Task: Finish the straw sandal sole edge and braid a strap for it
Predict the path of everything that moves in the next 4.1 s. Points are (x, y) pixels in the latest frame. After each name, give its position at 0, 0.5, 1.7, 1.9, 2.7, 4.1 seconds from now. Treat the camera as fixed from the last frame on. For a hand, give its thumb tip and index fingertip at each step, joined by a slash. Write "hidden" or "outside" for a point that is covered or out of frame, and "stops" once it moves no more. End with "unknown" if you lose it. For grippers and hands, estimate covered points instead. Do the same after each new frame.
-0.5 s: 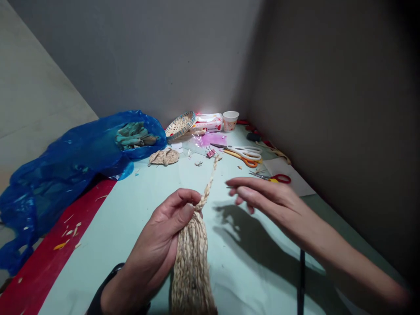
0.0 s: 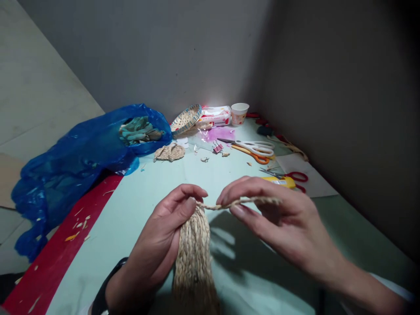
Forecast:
woven straw sandal sole: (194, 267) (191, 263) (192, 260) (191, 260) (191, 257) (201, 253)
left hand: (200, 198)/(202, 196) (189, 192)/(193, 195) (191, 194)/(193, 197) (190, 194)/(192, 197) (184, 193)/(187, 195) (177, 191)/(179, 191)
right hand: (231, 207)/(228, 208) (235, 236)/(213, 233) (220, 235)/(203, 235) (216, 235)/(201, 237) (225, 246)/(201, 242) (210, 221)/(198, 220)

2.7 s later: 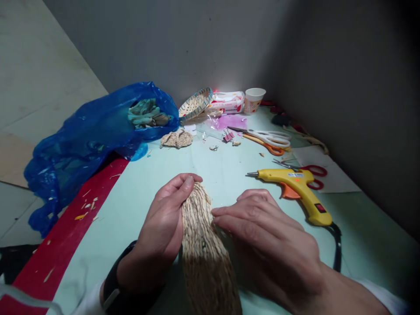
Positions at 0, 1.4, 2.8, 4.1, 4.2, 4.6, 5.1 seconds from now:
woven straw sandal sole: (204, 245) (212, 241) (193, 227) (196, 308) (199, 310) outside outside
left hand: (195, 180)/(198, 181) (186, 177)/(188, 178) (161, 171)/(163, 173) (178, 273)/(178, 264) (183, 269)/(181, 263) (200, 270)/(193, 264) (203, 279)/(195, 275)
right hand: (243, 237)/(218, 231) (224, 210)/(210, 208) (199, 255)/(195, 200) outside/(190, 272) outside/(197, 262) (228, 281)/(217, 282) (227, 281)/(218, 277)

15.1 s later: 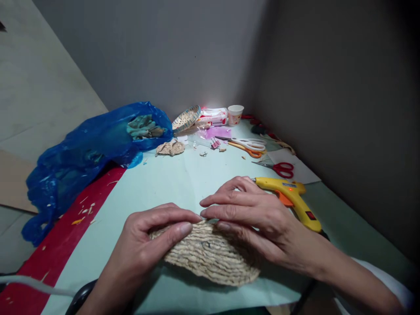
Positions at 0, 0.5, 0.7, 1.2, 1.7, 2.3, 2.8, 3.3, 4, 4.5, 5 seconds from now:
woven straw sandal sole: (205, 250) (210, 253) (209, 253) (198, 243) (186, 231) (178, 196) (187, 177) (195, 184) (196, 184) (192, 190) (187, 196)
left hand: (194, 223)/(201, 227) (196, 224)/(200, 227) (195, 224)/(200, 228) (187, 218)/(191, 219) (164, 218)/(167, 213) (160, 178)/(164, 176) (178, 164)/(178, 167) (189, 176)/(185, 173) (191, 174)/(194, 164) (193, 173)/(198, 166) (189, 172)/(196, 166)
right hand: (221, 225)/(203, 220) (228, 230)/(209, 223) (228, 239)/(211, 226) (217, 285)/(202, 218) (234, 224)/(232, 172) (181, 193)/(186, 197) (191, 174)/(190, 175) (197, 179)/(196, 183) (198, 179)/(193, 180) (195, 185)/(194, 190) (188, 184)/(189, 194)

